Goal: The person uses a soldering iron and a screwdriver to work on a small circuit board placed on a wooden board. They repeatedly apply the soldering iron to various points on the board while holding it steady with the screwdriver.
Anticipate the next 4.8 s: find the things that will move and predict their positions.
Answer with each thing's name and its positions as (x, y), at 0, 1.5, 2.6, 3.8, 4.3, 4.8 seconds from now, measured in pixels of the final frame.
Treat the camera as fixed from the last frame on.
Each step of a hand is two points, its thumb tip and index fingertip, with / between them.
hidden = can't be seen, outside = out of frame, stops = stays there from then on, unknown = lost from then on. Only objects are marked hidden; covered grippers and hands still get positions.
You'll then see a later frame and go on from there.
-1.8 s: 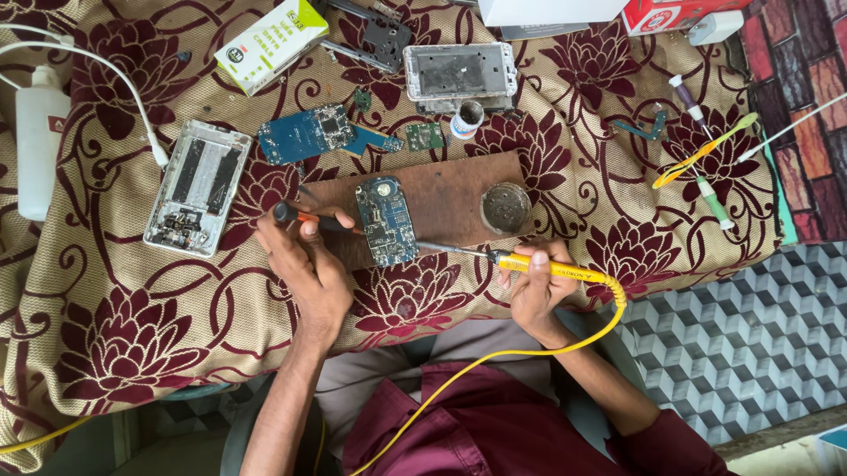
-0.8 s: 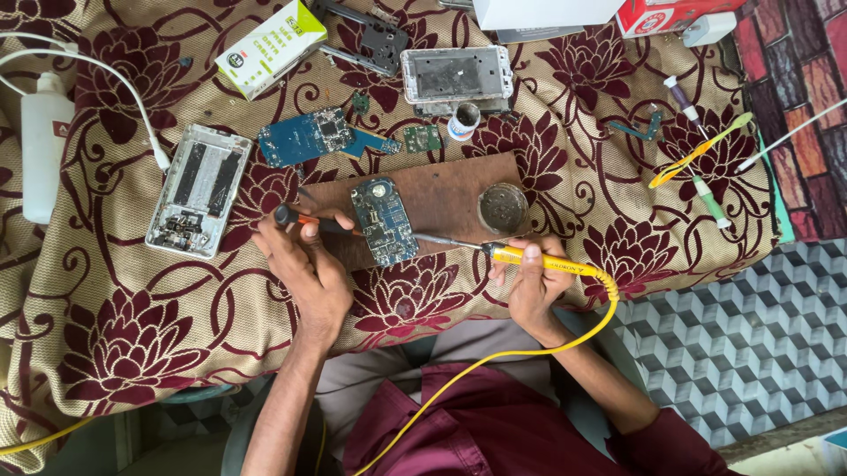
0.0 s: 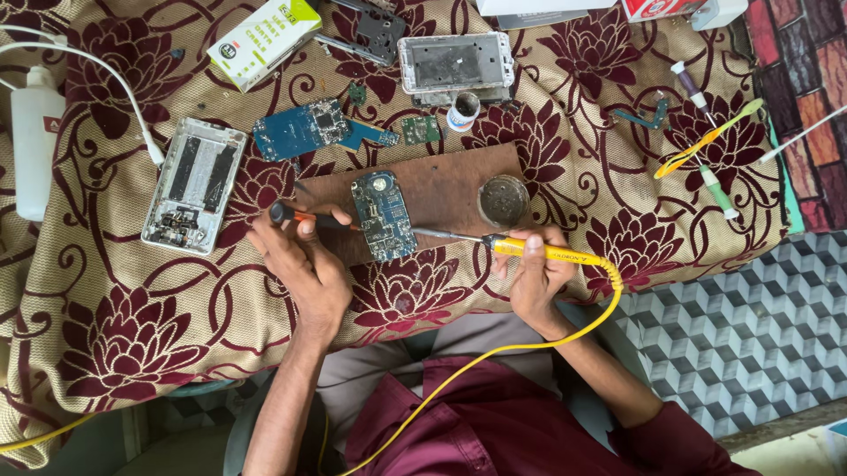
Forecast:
left hand: (303, 231)/(300, 210) (301, 216)/(300, 205) stops
right hand: (534, 240)/(515, 238) (537, 237)/(518, 236) (527, 235)/(512, 235) (527, 255)/(515, 245) stops

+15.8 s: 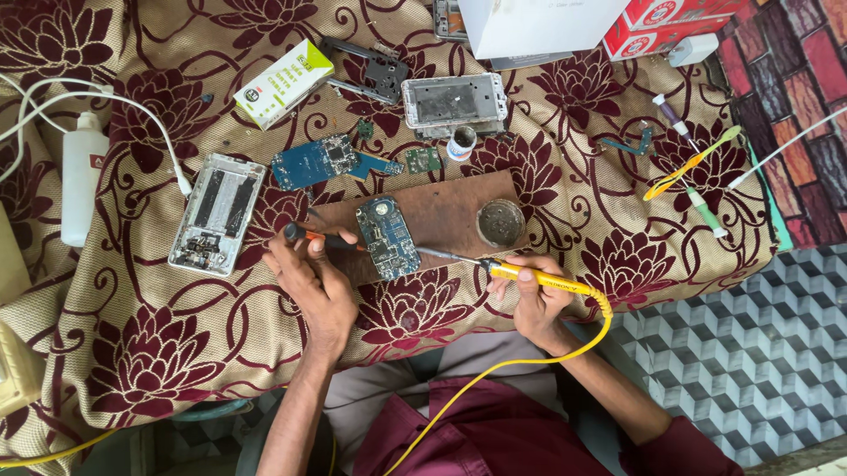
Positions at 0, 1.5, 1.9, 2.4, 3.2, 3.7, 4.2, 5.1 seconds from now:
yellow soldering iron: (508, 272) (507, 273) (508, 270) (509, 269) (511, 270) (504, 273) (521, 263) (581, 250)
orange and black screwdriver: (314, 235) (314, 236) (315, 234) (313, 235) (297, 235) (309, 238) (288, 250) (292, 246)
left hand: (313, 239)/(312, 228) (313, 237)/(311, 223) (316, 238)/(311, 225) (314, 237)/(313, 229) (300, 237)/(295, 233) (309, 241)/(311, 236) (290, 252)/(288, 248) (293, 250)/(286, 233)
right hand: (525, 275)/(513, 259) (521, 274)/(511, 260) (522, 276)/(512, 257) (522, 276)/(513, 255) (528, 277)/(515, 256) (520, 281)/(510, 261) (542, 264)/(525, 249) (596, 242)/(583, 245)

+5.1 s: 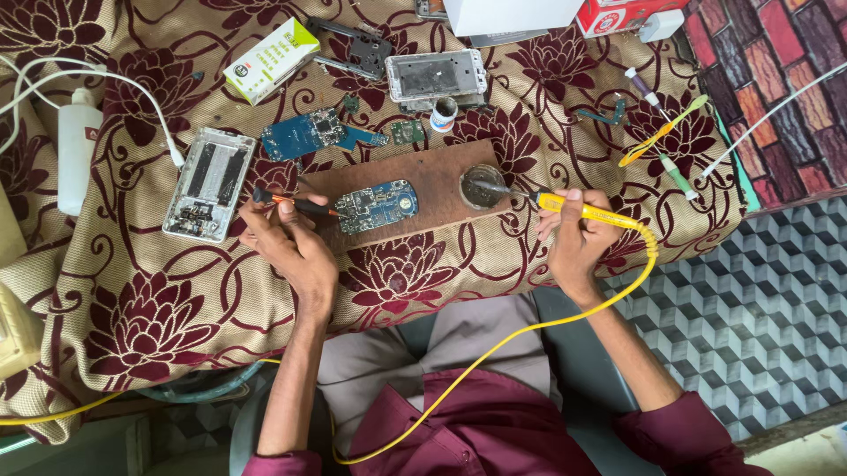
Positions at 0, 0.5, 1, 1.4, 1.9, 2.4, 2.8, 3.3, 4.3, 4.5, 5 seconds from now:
yellow soldering iron: (557, 204) (557, 202) (579, 205) (505, 264) (481, 248) (480, 241) (476, 244) (474, 240) (480, 237) (481, 228) (470, 229)
orange and black screwdriver: (282, 200) (282, 200) (279, 197) (285, 200) (292, 201) (299, 195) stops
left hand: (282, 200)/(276, 190) (283, 200)/(277, 190) (284, 197)/(279, 191) (287, 199)/(282, 192) (293, 199)/(288, 194) (302, 195)/(298, 189) (302, 192)/(297, 187) (300, 193)/(293, 182) (298, 189)/(297, 184) stops
right hand: (569, 194)/(559, 200) (571, 192)/(560, 196) (600, 201)/(588, 201) (510, 266)/(516, 256) (484, 250)/(490, 239) (486, 249)/(490, 236) (483, 249)/(485, 238) (484, 241)/(482, 230) (500, 230)/(490, 227) (499, 223)/(490, 221) (483, 224)/(477, 221)

